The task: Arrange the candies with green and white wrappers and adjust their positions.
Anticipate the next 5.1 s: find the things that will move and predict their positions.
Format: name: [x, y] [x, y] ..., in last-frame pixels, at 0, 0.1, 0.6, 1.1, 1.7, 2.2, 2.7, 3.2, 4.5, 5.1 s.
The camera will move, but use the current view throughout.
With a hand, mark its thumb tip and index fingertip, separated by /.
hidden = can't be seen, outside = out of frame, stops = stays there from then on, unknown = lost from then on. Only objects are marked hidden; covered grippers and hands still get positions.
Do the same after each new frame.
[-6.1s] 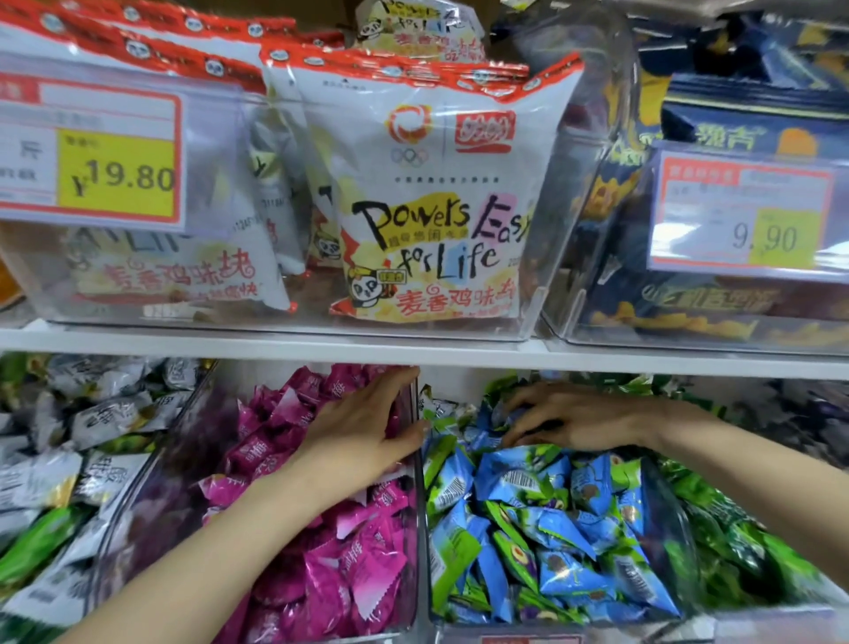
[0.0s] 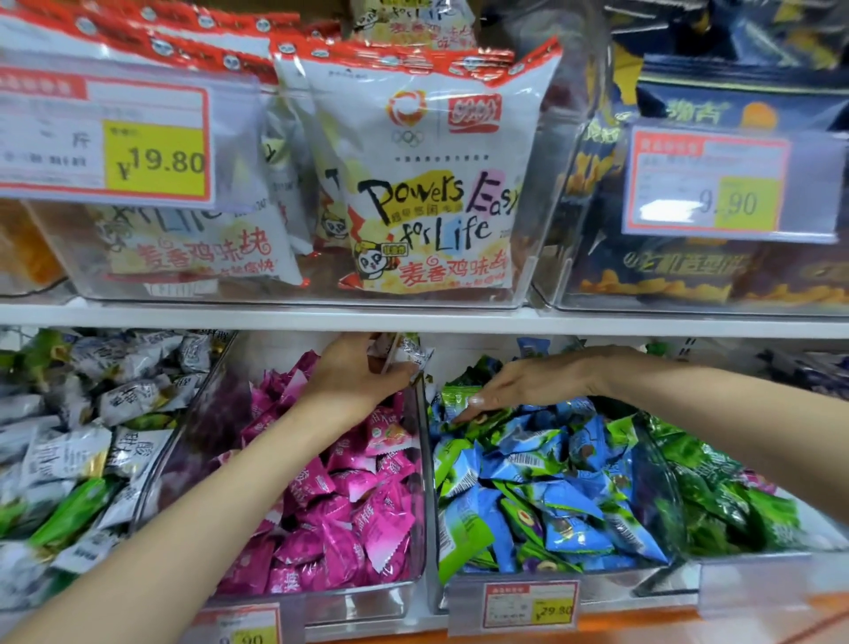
white and green wrapped candy: [409, 352] [409, 351] [407, 351] [399, 352] [399, 358] [406, 347] [453, 408] [365, 362] [143, 364] hidden
white and green wrapped candy: hidden hidden hidden hidden hidden [448, 358] [458, 367] [373, 339] [160, 338] hidden
left hand: [414, 358]/[395, 350] [413, 354]/[392, 354] [410, 352]/[395, 349] [405, 353]/[389, 347] [407, 355]/[396, 326] [414, 353]/[395, 342] [466, 424]/[462, 359] [384, 370]/[363, 327] [160, 378]/[139, 314] [187, 372]/[204, 328]
right hand: [469, 403]/[465, 414] [461, 394]/[460, 406] [442, 388]/[443, 421] [441, 367]/[434, 371] [423, 372]/[426, 394] [444, 343]/[441, 342] [488, 359]/[463, 361] [460, 401]/[452, 380] [432, 448]/[410, 430] [433, 449]/[409, 427]

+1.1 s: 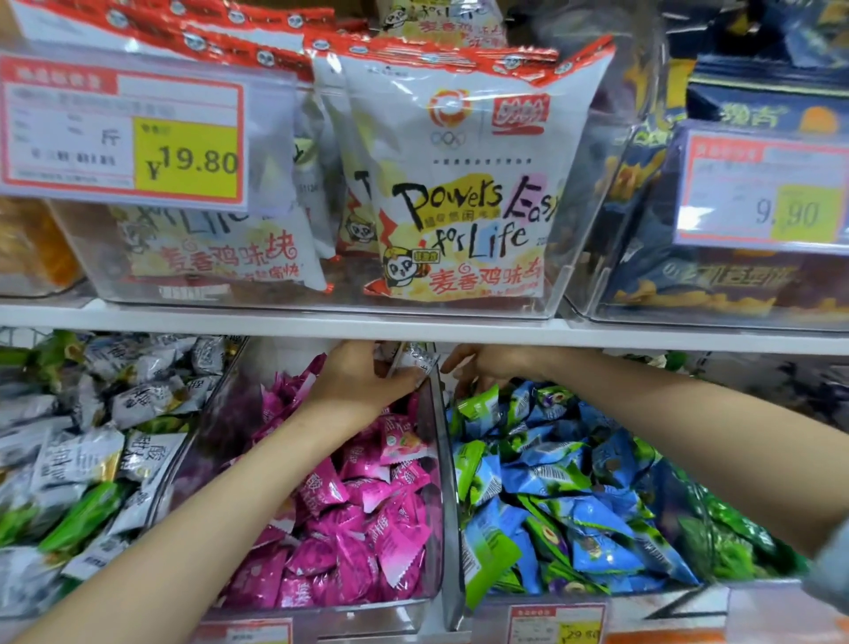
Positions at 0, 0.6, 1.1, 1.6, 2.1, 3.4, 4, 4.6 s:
white and green wrapped candy: [415, 359] [415, 364] [423, 353] [474, 420] [382, 369] [156, 366] hidden hidden
white and green wrapped candy: hidden hidden [463, 365] [479, 376] [390, 345] [174, 340] hidden hidden
left hand: [422, 360]/[405, 354] [424, 361]/[412, 331] [431, 360]/[412, 349] [489, 437]/[483, 368] [401, 377]/[380, 332] [174, 381]/[153, 315] [200, 375]/[218, 330] [446, 402]/[451, 371]
right hand: [455, 374]/[447, 377] [436, 378]/[439, 400] [460, 350]/[456, 348] [511, 369]/[483, 370] [475, 409]/[466, 387] [455, 463]/[431, 441] [456, 463]/[428, 438] [521, 406]/[501, 384]

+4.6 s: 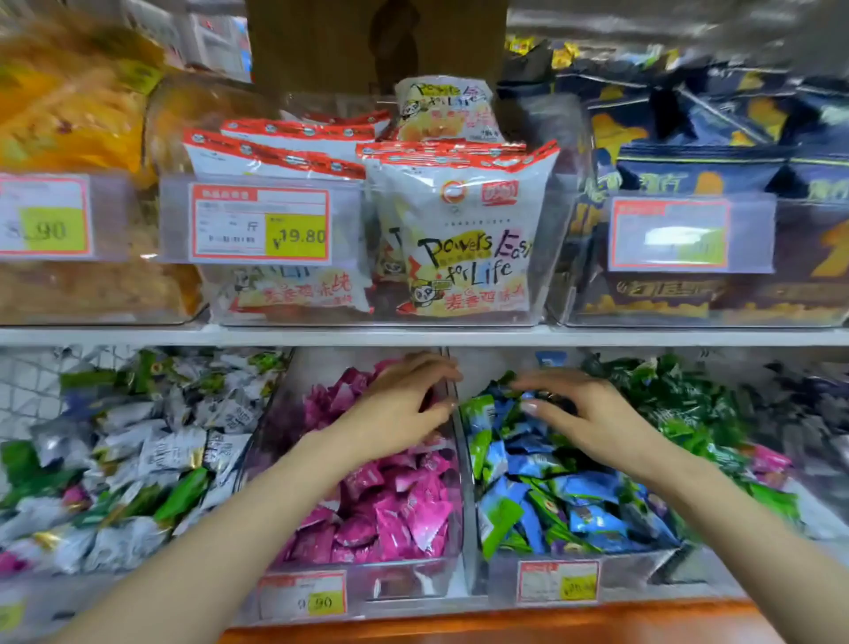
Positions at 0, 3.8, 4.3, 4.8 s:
left hand: [459, 399]/[463, 375] [465, 409]/[466, 408] unknown
right hand: [520, 400]/[505, 384] [489, 458]/[464, 441] [490, 460]/[465, 441] [487, 455]/[464, 431]

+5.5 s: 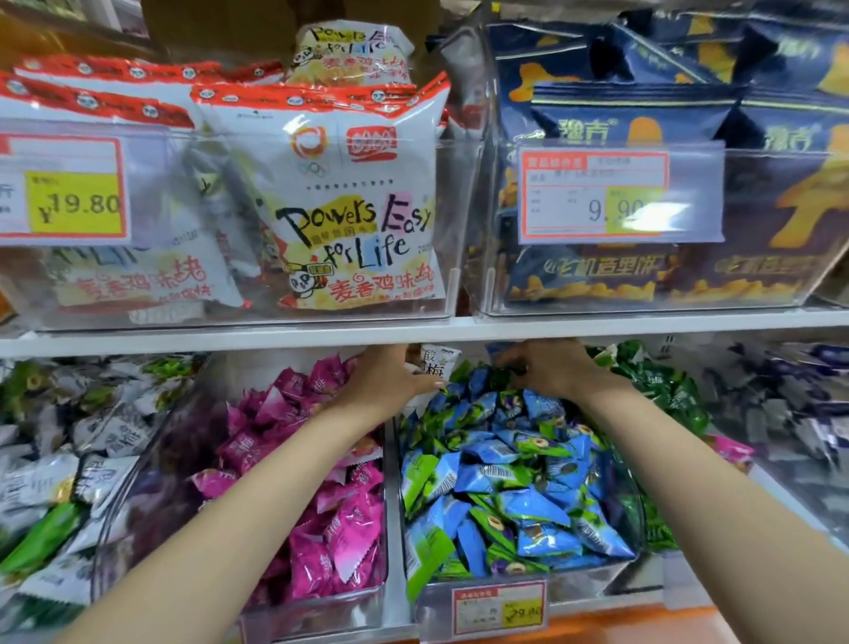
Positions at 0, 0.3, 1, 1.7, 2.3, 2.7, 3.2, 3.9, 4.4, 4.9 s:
white and green wrapped candy: [436, 361] [442, 358] [445, 364] [164, 362] [158, 366] hidden hidden hidden hidden hidden
left hand: [450, 377]/[437, 340] [461, 378]/[440, 351] [452, 377]/[443, 345] [172, 364]/[141, 399] [163, 357]/[154, 348] [388, 460]/[396, 415] [406, 465]/[411, 427] [404, 467]/[401, 430] [399, 464]/[398, 433] [396, 468]/[406, 425]
right hand: [502, 375]/[489, 358] [512, 371]/[500, 372] [505, 360]/[511, 349] [598, 381]/[586, 363] [515, 405]/[503, 378] [417, 531]/[405, 479] [449, 440]/[451, 414] [432, 469]/[404, 403] [451, 423]/[425, 365] [445, 372]/[468, 322]

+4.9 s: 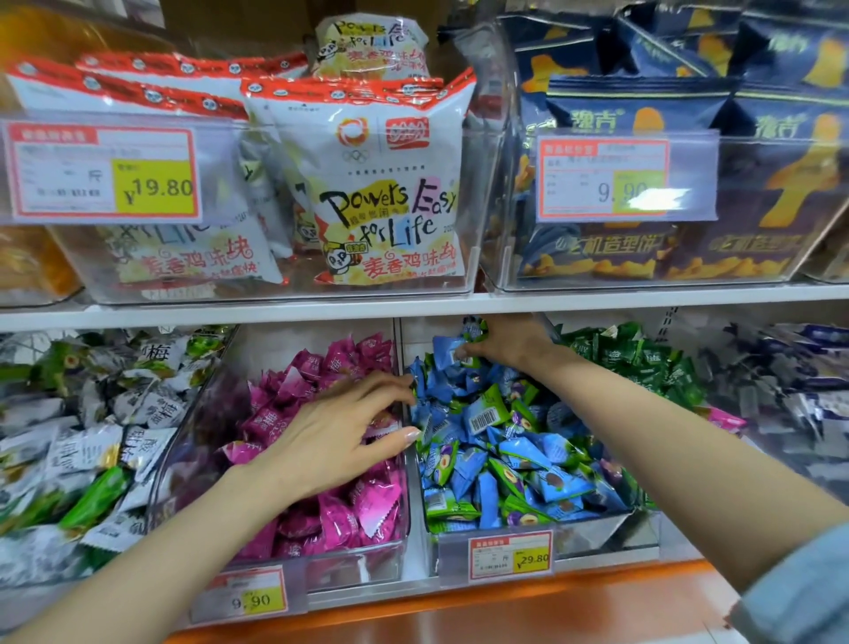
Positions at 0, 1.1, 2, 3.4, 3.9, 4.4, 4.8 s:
pile of blue and green wrapped candies: [504, 445] [506, 452] [509, 444] [515, 448] [518, 443] [521, 438] [517, 446]
right hand: [454, 352]/[475, 305] [458, 420]/[445, 400] [469, 396]/[439, 395] [460, 414]/[453, 390] unknown

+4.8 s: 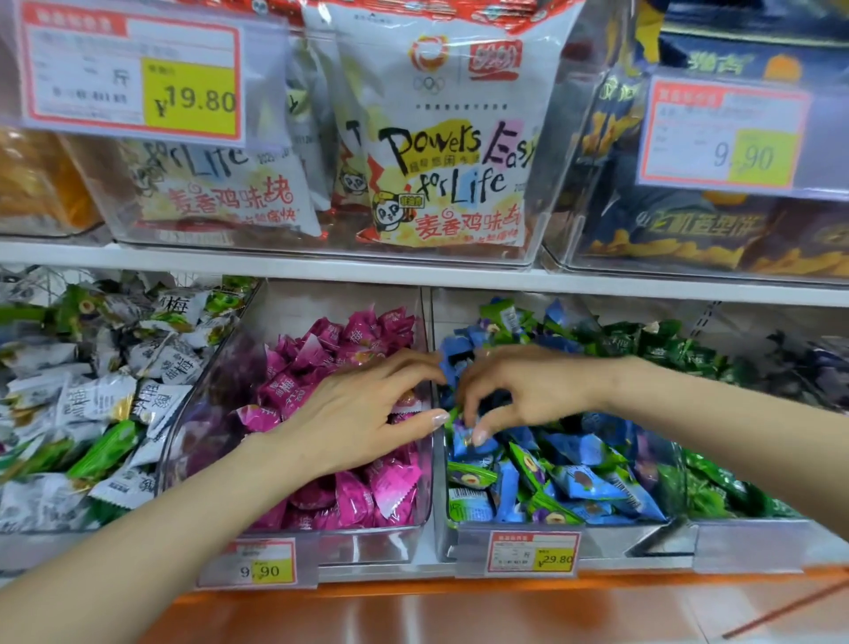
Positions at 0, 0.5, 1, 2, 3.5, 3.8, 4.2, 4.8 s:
pile of blue and green wrapped candies: [544, 438] [546, 436] [534, 435] [534, 432] [530, 429] [534, 430] [536, 429] [525, 425]
right hand: [466, 439]/[462, 423] [488, 452]/[443, 457] [513, 420]/[492, 398] [480, 451]/[457, 405] [513, 443]/[491, 429] [512, 406]/[491, 397] [510, 400]/[484, 389] [499, 398]/[513, 345]

